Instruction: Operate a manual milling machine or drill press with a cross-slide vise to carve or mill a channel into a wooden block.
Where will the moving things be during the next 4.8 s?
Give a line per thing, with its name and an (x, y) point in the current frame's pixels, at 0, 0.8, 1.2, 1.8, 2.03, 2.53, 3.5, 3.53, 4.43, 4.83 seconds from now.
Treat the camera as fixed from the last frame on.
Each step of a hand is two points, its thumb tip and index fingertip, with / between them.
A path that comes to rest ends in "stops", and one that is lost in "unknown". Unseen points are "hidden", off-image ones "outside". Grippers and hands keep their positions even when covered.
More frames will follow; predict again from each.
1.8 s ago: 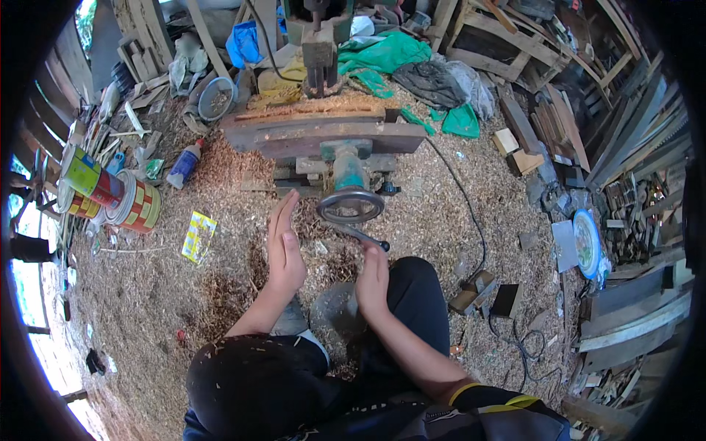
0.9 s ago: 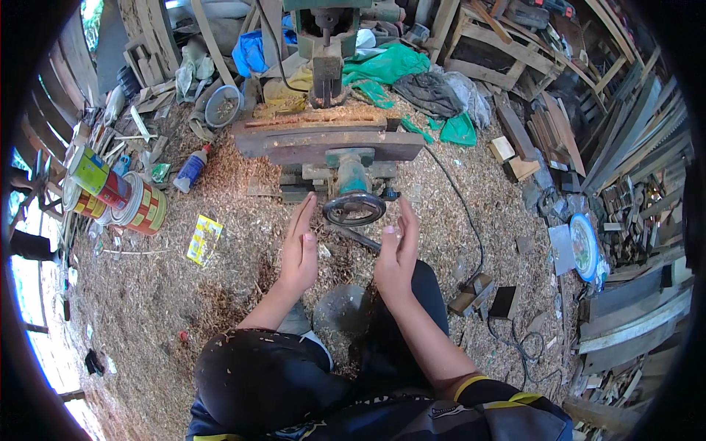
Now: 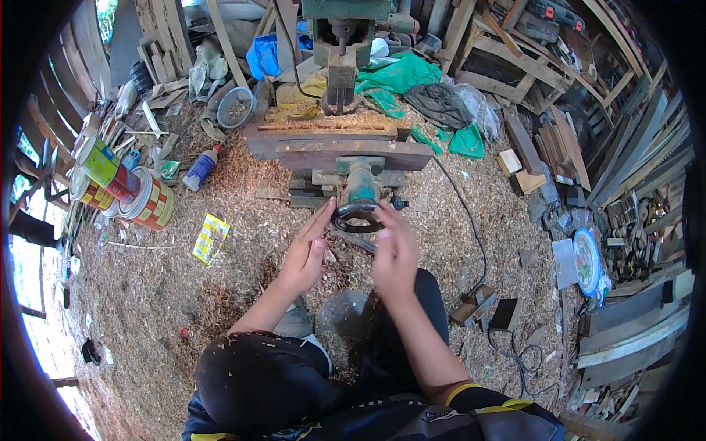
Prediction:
wooden block with milled slot: (322, 133) (322, 134) (319, 132) (315, 135) (298, 136) (283, 141) (246, 158) (243, 160) (274, 274) (266, 265)
left hand: (326, 238)/(332, 202) (262, 158)/(244, 139) (267, 155)/(258, 130) (268, 145)/(266, 126) (252, 144)/(250, 124) (238, 152)/(238, 133) (229, 173)/(224, 157) (226, 176)/(221, 160) (285, 281)/(280, 251) (269, 281)/(266, 258)
right hand: (384, 228)/(384, 204) (391, 149)/(402, 130) (384, 141)/(390, 121) (387, 137)/(393, 127) (374, 139)/(377, 127) (360, 149)/(362, 135) (328, 178)/(321, 156) (323, 180)/(315, 158) (315, 263)/(331, 240) (311, 259)/(325, 240)

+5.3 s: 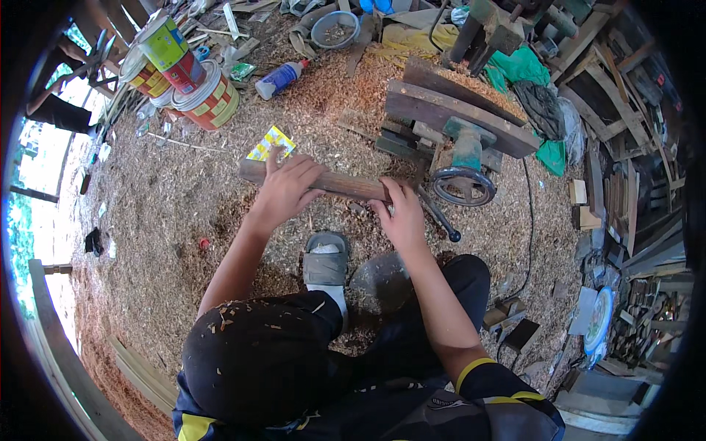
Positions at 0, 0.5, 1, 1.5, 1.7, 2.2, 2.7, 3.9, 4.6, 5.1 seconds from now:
wooden block with milled slot: (318, 180) (325, 189) (326, 192) (326, 200) (327, 199) (323, 197) stops
left hand: (321, 193)/(325, 171) (322, 198)/(325, 177) (319, 201)/(326, 181) (322, 214)/(317, 184) (319, 211)/(313, 175) (311, 211)/(306, 196) (301, 204)/(288, 186) (317, 206)/(297, 187) (346, 219)/(336, 196) (334, 214)/(323, 191)
right hand: (374, 201)/(384, 180) (372, 208)/(380, 188) (374, 214)/(377, 192) (362, 219)/(372, 187) (362, 221)/(373, 180) (362, 212)/(367, 199) (369, 205)/(371, 196) (364, 210)/(360, 196) stops

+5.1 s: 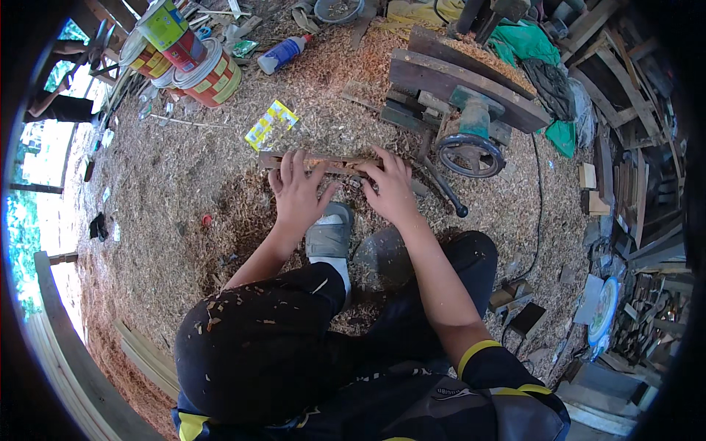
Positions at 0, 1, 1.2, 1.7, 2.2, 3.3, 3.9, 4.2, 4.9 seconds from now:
left hand: (337, 187)/(326, 164) (332, 185)/(323, 166) (329, 182)/(318, 165) (331, 183)/(315, 162) (332, 187)/(316, 167) (338, 189)/(323, 163) (326, 186)/(311, 165) (329, 185)/(315, 164) (312, 179)/(299, 162)

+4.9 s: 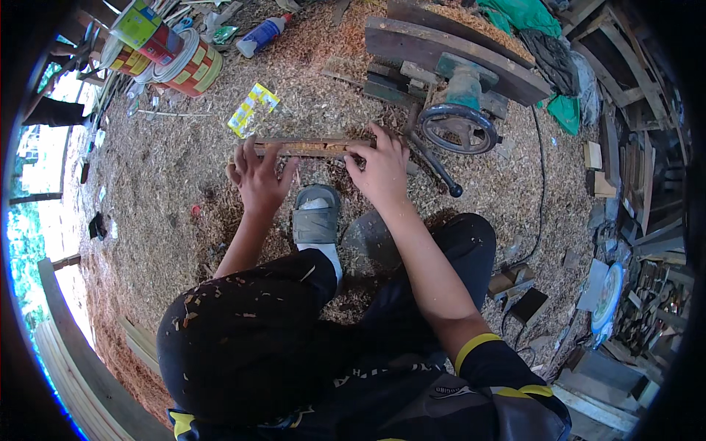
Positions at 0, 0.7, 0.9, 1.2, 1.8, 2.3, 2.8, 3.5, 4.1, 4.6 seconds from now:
left hand: (294, 162)/(280, 146) (312, 174)/(297, 149) (289, 165)/(273, 147) (306, 167)/(291, 147) (336, 174)/(323, 147) (338, 178)/(322, 153) (334, 172)/(323, 146) (329, 150)/(331, 142) (321, 140)/(328, 134) (326, 140)/(324, 131)
right hand: (350, 161)/(352, 149) (350, 159)/(356, 153) (349, 159)/(357, 152) (350, 159)/(358, 151) (355, 163)/(376, 145) (363, 166)/(379, 148) (362, 163)/(379, 146) (368, 165)/(384, 145) (369, 159)/(384, 140) (368, 155)/(384, 138)

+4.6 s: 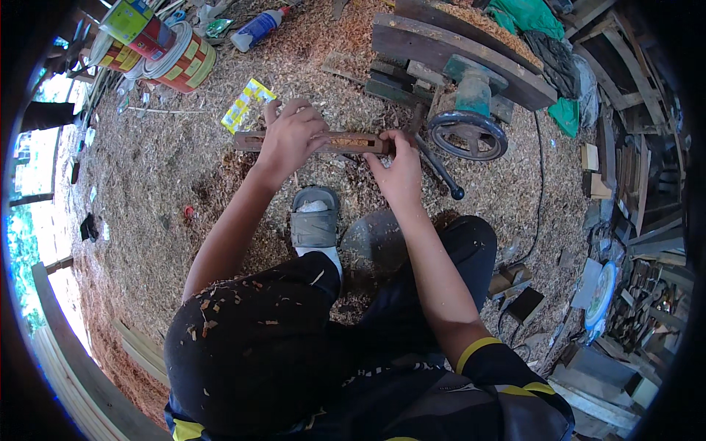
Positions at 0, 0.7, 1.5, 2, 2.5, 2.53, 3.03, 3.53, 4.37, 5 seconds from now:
wooden block with milled slot: (312, 142) (315, 139) (316, 139) (314, 150) (315, 153) (316, 152) (312, 154) (319, 158) (371, 152) (478, 52)
left hand: (326, 139)/(324, 131) (318, 132)/(317, 125) (290, 154)/(289, 124) (294, 164)/(291, 139) (302, 172)/(304, 151) (306, 172)/(308, 152) (306, 172)/(303, 150) (306, 174)/(298, 148) (294, 166)/(286, 116) (386, 51)/outside
right hand: (369, 156)/(385, 138) (372, 151)/(384, 133) (366, 153)/(374, 127) (364, 160)/(371, 136) (351, 163)/(349, 136) (352, 163)/(350, 136) (352, 162)/(350, 136) (354, 172)/(349, 145) (450, 193)/(480, 161) (528, 107)/(557, 79)

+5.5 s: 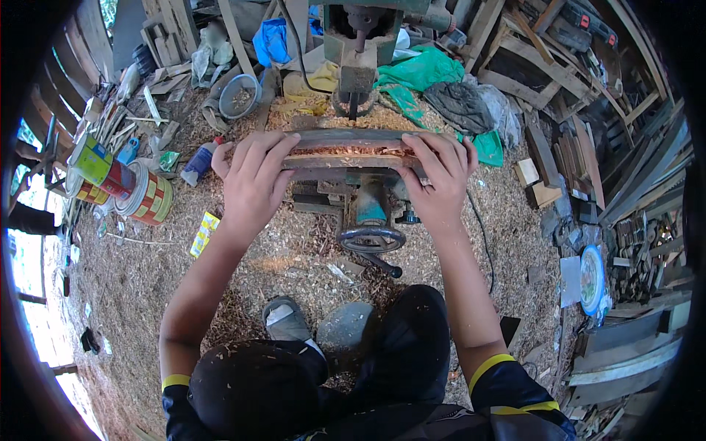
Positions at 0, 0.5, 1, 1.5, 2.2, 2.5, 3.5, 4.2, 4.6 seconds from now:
wooden block with milled slot: (342, 152) (324, 187) (407, 185) (493, 168) (492, 165) (488, 156) (467, 161) (449, 160) (444, 161)
left hand: (286, 173)/(295, 136) (263, 209)/(260, 174) (316, 183)/(320, 140) (282, 164)/(282, 141) (297, 168)/(308, 143) (299, 169)/(308, 144) (312, 162)/(321, 140) (298, 160)/(307, 143) (335, 190)/(355, 166)
right hand: (402, 168)/(407, 140) (416, 200)/(439, 166) (478, 217)/(503, 198) (545, 214)/(562, 204) (554, 200)/(566, 187) (552, 180)/(559, 167) (523, 172)/(532, 158) (508, 172)/(511, 162) (500, 173)/(511, 162)

